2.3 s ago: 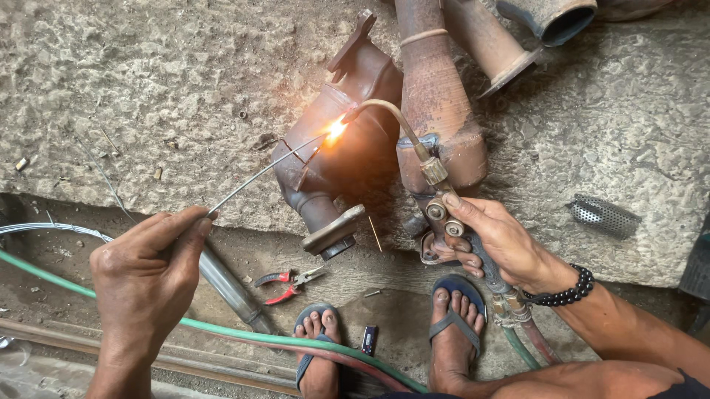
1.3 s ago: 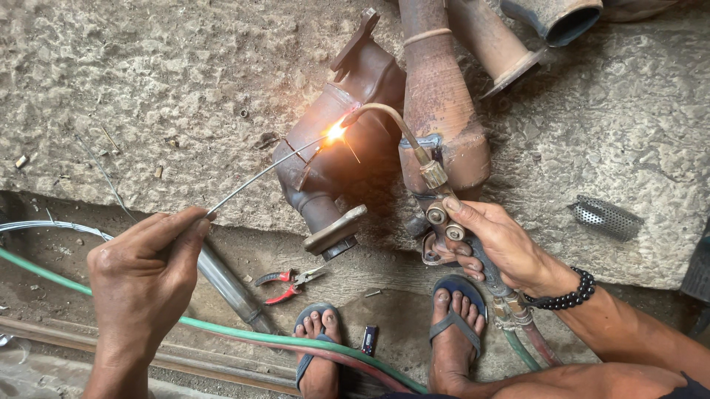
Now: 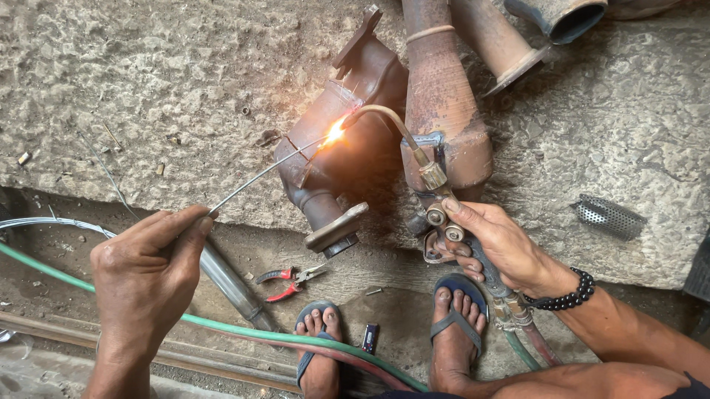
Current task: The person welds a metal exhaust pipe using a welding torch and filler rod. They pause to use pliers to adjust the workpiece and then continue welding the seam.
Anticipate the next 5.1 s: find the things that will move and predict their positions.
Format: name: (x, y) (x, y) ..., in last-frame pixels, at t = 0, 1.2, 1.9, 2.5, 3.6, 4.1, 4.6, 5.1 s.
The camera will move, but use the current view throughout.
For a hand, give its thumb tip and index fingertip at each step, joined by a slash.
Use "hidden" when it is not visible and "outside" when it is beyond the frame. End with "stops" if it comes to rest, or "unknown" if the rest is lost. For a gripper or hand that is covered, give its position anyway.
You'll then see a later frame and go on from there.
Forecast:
right hand: (447, 205)/(430, 226) (444, 205)/(437, 231) (442, 206)/(440, 235) (442, 208)/(437, 235) stops

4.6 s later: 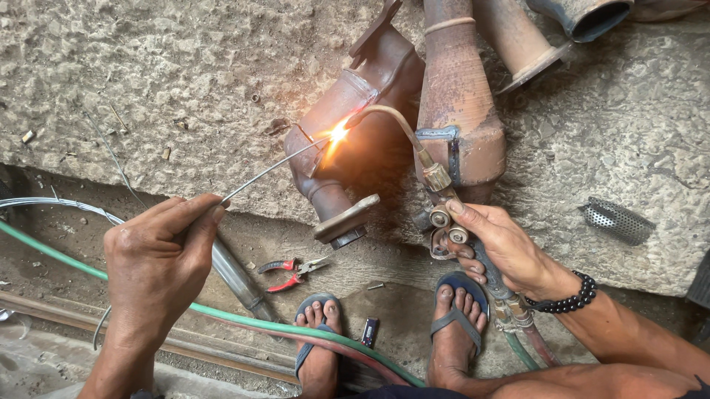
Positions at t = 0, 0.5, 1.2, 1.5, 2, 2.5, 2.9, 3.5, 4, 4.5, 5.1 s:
brass gas welding torch: (437, 177) (436, 180) (435, 180) (434, 181) (431, 181) (433, 182) (432, 182) (430, 183) stops
right hand: (450, 206)/(443, 232) (449, 207)/(445, 235) (448, 208)/(446, 236) (447, 209)/(440, 237) (445, 209)/(430, 233) (446, 210)/(440, 237) (445, 210)/(437, 236) (444, 213)/(431, 233) stops

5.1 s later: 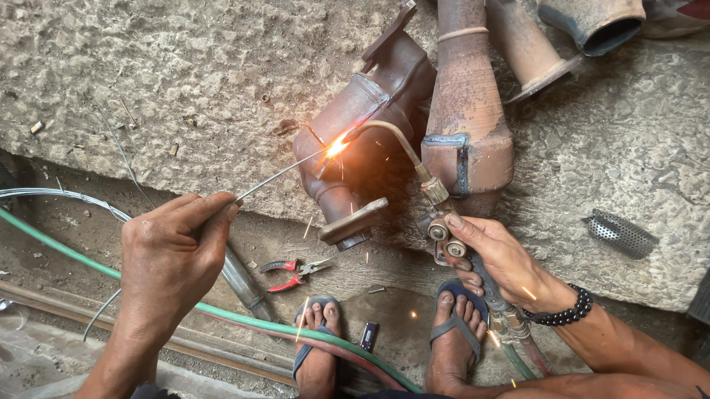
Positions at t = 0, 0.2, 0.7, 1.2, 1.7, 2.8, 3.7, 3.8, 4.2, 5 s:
brass gas welding torch: (435, 192) (436, 192) (433, 193) (434, 193) (430, 196) (427, 198) (454, 209) (457, 209) (453, 220) (450, 214)
thin metal filler rod: (260, 186) (258, 186) (262, 187) (261, 186) (259, 187) (257, 188) (232, 195) (226, 194) (207, 200) (215, 211)
left hand: (233, 207)/(238, 203) (232, 207)/(236, 203) (233, 207)/(238, 203) (231, 207)/(236, 202) (229, 208)/(232, 205) (228, 207)/(229, 203) (206, 214)/(216, 199) (199, 213)/(209, 202) (184, 218)/(187, 208) (190, 230)/(194, 222)
right hand: (449, 221)/(435, 243) (449, 221)/(434, 242) (447, 221)/(434, 242) (448, 220)/(432, 237) (444, 223)/(427, 240) (440, 226)/(439, 249) (464, 246)/(449, 261) (462, 248)/(449, 262) (451, 255)/(440, 257) (450, 247)/(439, 256)

